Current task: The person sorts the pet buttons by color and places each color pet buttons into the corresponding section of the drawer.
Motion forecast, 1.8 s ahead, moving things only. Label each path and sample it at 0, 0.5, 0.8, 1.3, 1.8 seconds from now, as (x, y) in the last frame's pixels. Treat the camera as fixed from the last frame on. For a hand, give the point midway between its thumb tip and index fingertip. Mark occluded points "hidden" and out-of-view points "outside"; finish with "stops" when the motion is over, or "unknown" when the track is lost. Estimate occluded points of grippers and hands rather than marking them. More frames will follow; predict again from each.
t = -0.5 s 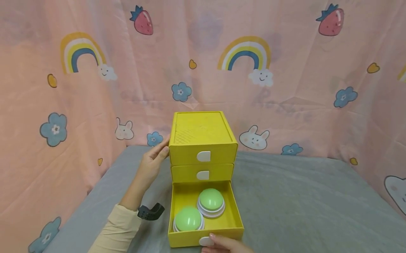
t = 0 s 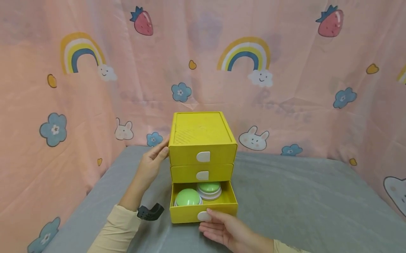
yellow drawer with white handle: (204, 207) (202, 200) (202, 196) (201, 192) hidden
right hand: (211, 213) (209, 201) (209, 196) (209, 190) unknown

